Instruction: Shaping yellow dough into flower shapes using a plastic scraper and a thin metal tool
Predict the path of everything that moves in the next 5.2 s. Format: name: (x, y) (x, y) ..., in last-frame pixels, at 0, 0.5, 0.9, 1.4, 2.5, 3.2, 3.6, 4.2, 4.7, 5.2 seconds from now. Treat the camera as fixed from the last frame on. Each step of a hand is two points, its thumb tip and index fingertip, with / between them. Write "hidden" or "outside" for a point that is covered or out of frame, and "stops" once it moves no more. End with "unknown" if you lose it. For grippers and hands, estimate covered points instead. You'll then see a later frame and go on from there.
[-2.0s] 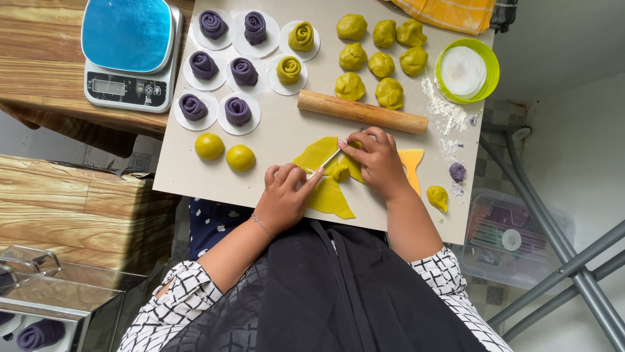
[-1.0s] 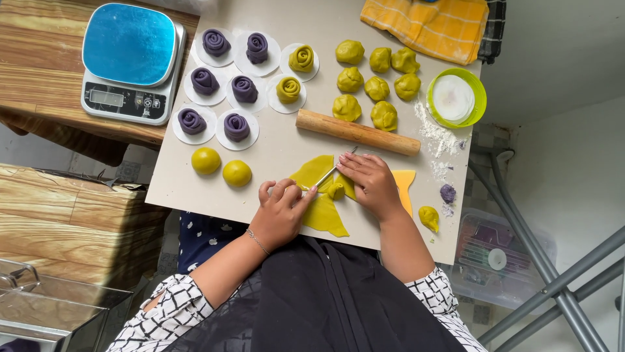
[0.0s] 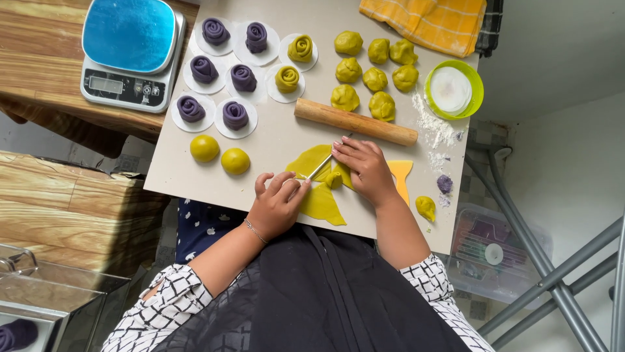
left hand: (298, 190)/(309, 184) (299, 185)/(305, 179) (296, 188)/(304, 179) (298, 188)/(309, 179) (293, 188)/(307, 175) (288, 185)/(299, 171) (292, 187)/(302, 175) (305, 198)/(316, 187) (325, 227)/(321, 194) (328, 225)/(323, 193)
right hand: (350, 159)/(330, 155) (352, 160)/(329, 154) (351, 160)/(328, 151) (354, 159)/(332, 154) (354, 155)/(329, 149) (348, 149)/(331, 141) (348, 149)/(343, 155) (350, 161)/(344, 165) (347, 162)/(345, 169) (352, 181)/(343, 167)

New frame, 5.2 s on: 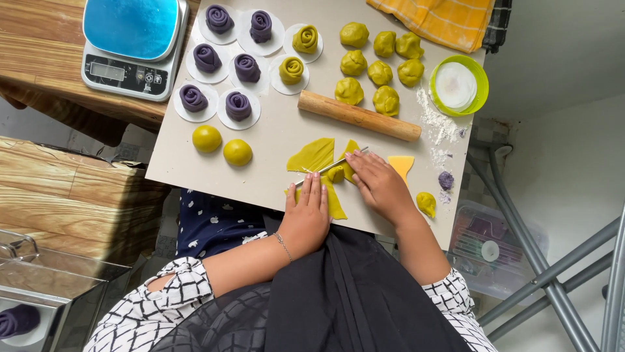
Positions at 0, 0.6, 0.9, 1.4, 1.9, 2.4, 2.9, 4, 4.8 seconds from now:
thin metal rod: (330, 166) (328, 163) (326, 160) (329, 164) (325, 160) (325, 162) (322, 159) (320, 157) (319, 152)
left hand: (329, 219)/(324, 187) (337, 215)/(320, 178) (338, 208)/(316, 172) (334, 213)/(323, 180) (342, 209)/(317, 172) unknown
right hand: (354, 176)/(345, 161) (353, 187)/(336, 152) (350, 182)/(333, 149) (359, 191)/(337, 161) (353, 181)/(330, 152) (362, 186)/(337, 158) (352, 180)/(331, 150) (352, 177)/(328, 149) (343, 171)/(327, 145)

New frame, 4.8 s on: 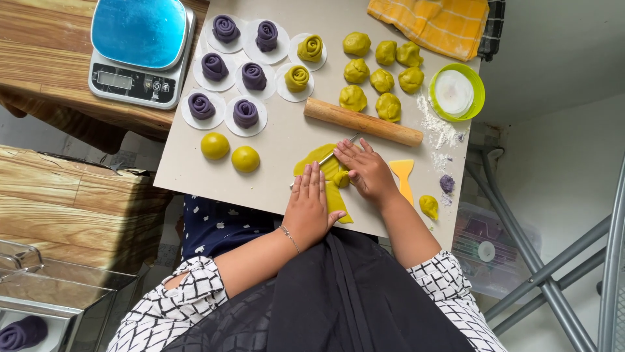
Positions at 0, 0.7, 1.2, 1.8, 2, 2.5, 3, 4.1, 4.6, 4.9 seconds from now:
thin metal rod: (326, 158) (324, 158) (322, 157) (320, 156) (319, 155) (316, 153) (314, 151) (314, 150) (318, 144) (332, 127)
left hand: (345, 214)/(322, 174) (345, 215)/(322, 176) (345, 213)/(320, 176) (344, 205)/(316, 170) (342, 201)/(313, 167) (341, 193)/(310, 159) (336, 188)/(307, 155) (333, 185)/(309, 151) (327, 169)/(304, 139) (308, 179)/(301, 150)
right hand: (351, 177)/(333, 152) (371, 172)/(339, 149) (352, 171)/(333, 150) (344, 165)/(328, 146) (342, 165)/(327, 145) (340, 161)/(324, 143) (347, 155)/(324, 139) (339, 144)/(335, 146) (345, 141)/(336, 138) (372, 133)/(357, 129)

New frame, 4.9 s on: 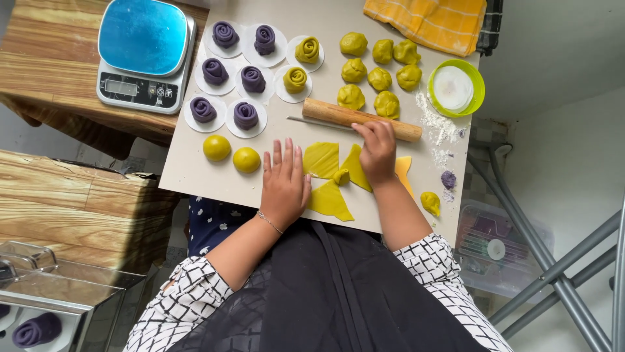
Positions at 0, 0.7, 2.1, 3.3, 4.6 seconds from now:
thin metal rod: (329, 124) (368, 168) (358, 177) (363, 175) (365, 175)
left hand: (307, 176)/(300, 148) (327, 172)/(324, 145) (343, 180)/(344, 156) (348, 178)/(352, 155) (345, 181)/(350, 157)
right hand: (369, 129)/(354, 125) (390, 192)/(385, 185) (380, 198)/(370, 194) (386, 199)/(372, 191) (393, 198)/(378, 186)

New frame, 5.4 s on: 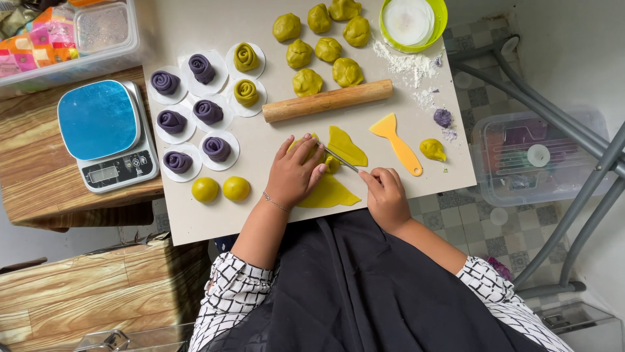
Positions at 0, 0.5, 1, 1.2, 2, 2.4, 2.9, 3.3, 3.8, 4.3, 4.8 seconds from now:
thin metal rod: (344, 162) (349, 159) (349, 156) (349, 156) (350, 153) (349, 152) (350, 148) (351, 147) (349, 145) (353, 144) (354, 143)
left hand: (326, 166)/(325, 148) (329, 168)/(328, 142) (332, 170)/(327, 142) (331, 171)/(326, 143) (331, 171)/(326, 142) (330, 170)/(327, 143) (331, 169)/(328, 139) (332, 167)/(329, 136) (332, 167)/(330, 139) (333, 161)/(332, 134) (330, 161)/(333, 131)
right hand: (374, 176)/(362, 173) (376, 174)/(367, 171) (384, 169)/(370, 166) (384, 168)/(369, 166) (387, 165)/(372, 162) (388, 165)/(372, 162) (388, 160)/(373, 157) (385, 161)/(374, 153) (387, 157)/(374, 157) (388, 157)/(374, 155) (386, 156)/(377, 151)

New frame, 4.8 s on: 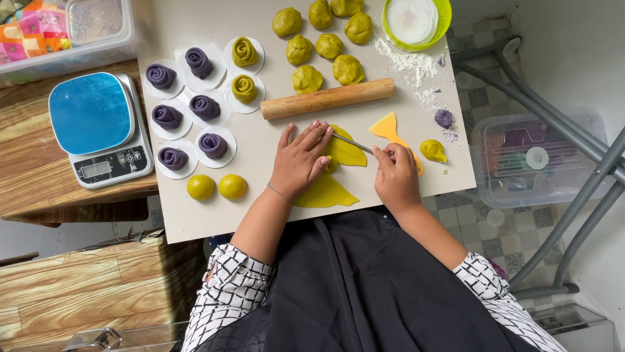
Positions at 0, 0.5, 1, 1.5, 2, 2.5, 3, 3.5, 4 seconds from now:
right hand: (385, 156)/(376, 151) (389, 155)/(376, 154) (388, 153)/(376, 150) (387, 153)/(377, 147) (388, 152)/(374, 148) (390, 146)/(378, 141) (389, 144)/(379, 140) (387, 157)/(372, 155) (385, 155)/(373, 149)

